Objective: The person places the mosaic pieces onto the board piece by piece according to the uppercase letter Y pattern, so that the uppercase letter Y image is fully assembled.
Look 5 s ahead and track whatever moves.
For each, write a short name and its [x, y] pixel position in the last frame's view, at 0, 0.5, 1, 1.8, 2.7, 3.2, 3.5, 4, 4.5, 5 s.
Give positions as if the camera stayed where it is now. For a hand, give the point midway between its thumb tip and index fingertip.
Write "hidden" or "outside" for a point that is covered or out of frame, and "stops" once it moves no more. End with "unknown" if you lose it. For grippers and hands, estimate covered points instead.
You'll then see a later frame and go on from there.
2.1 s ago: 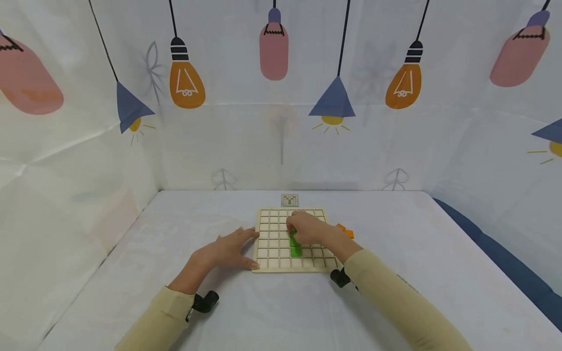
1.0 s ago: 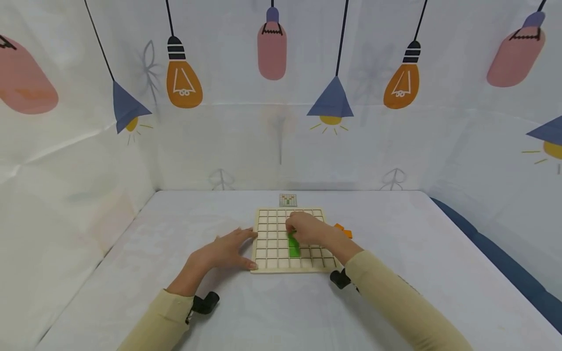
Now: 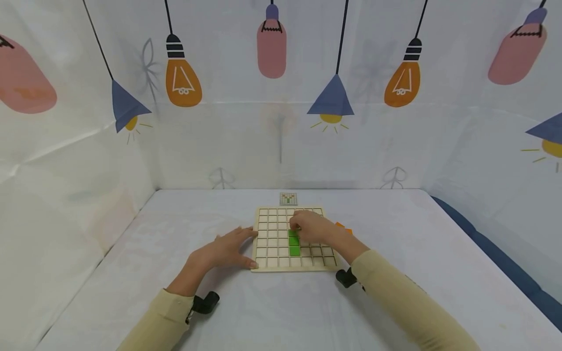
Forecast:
right hand: [297, 233] [303, 231] [310, 232] [332, 225] [340, 227] stops

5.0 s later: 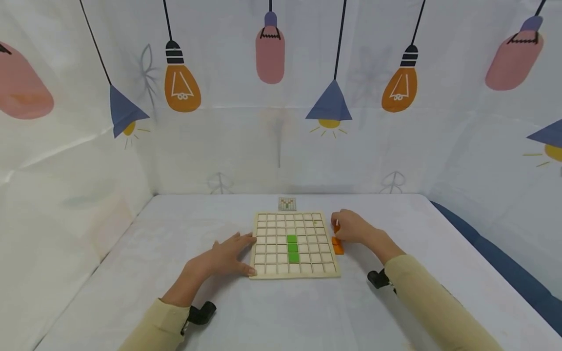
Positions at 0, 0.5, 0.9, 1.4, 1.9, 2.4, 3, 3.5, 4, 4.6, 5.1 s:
orange square mosaic tile: [336, 227] [328, 221] [321, 217] [314, 218] [300, 219] [289, 219] [273, 221] [268, 223] [267, 225] stops
right hand: [337, 234] [328, 225] [318, 221] [315, 221] [299, 223] [288, 222] [272, 225] [269, 226] [270, 227] [271, 231] [273, 232]

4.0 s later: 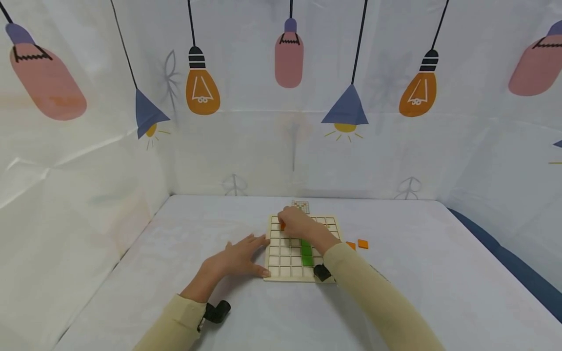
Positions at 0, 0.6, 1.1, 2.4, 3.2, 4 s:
right hand: [284, 229] [285, 233] [288, 234] [332, 226] [354, 238] [363, 245]

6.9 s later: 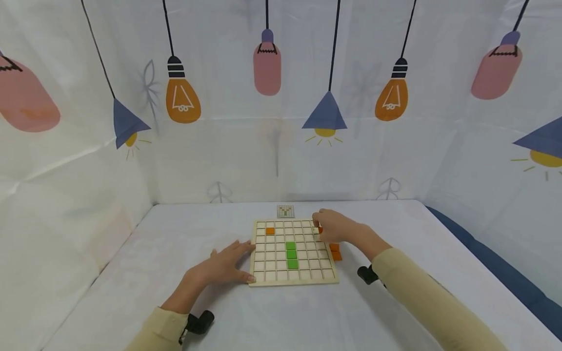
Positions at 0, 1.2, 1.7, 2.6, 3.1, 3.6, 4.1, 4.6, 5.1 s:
orange square mosaic tile: [320, 230] [301, 231] [291, 232] [279, 234] stops
right hand: [320, 235] [300, 236] [290, 239] [278, 239] [278, 240] [279, 240] [281, 240] [282, 239] [291, 238]

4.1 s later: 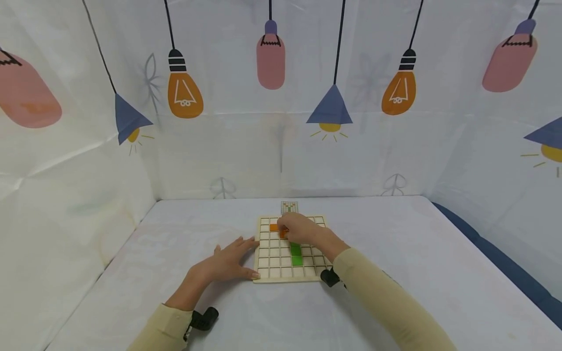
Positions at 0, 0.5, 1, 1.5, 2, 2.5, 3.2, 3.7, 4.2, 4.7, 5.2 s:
orange square mosaic tile: [339, 244] [339, 244] [339, 244] [339, 244] [339, 244] [339, 244] [338, 242] [338, 241] [339, 240] [339, 237] [337, 231]
right hand: [285, 237] [286, 236] [296, 235] [306, 232] [319, 233] [330, 237] [338, 244] [340, 246] [340, 245] [340, 245] [340, 239]

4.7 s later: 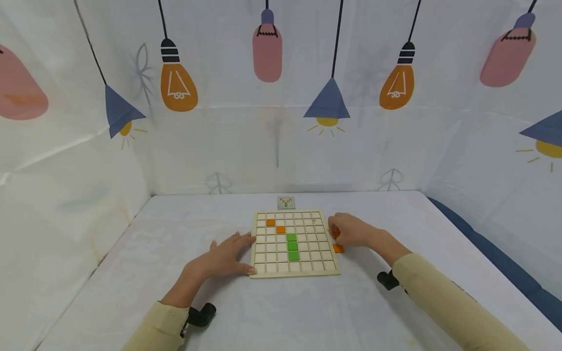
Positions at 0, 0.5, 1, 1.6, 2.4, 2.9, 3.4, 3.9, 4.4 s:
orange square mosaic tile: [335, 233] [334, 227] [328, 223] [318, 221] [307, 224] [301, 226] stops
right hand: [337, 241] [337, 235] [329, 230] [318, 228] [308, 231] [301, 233] stops

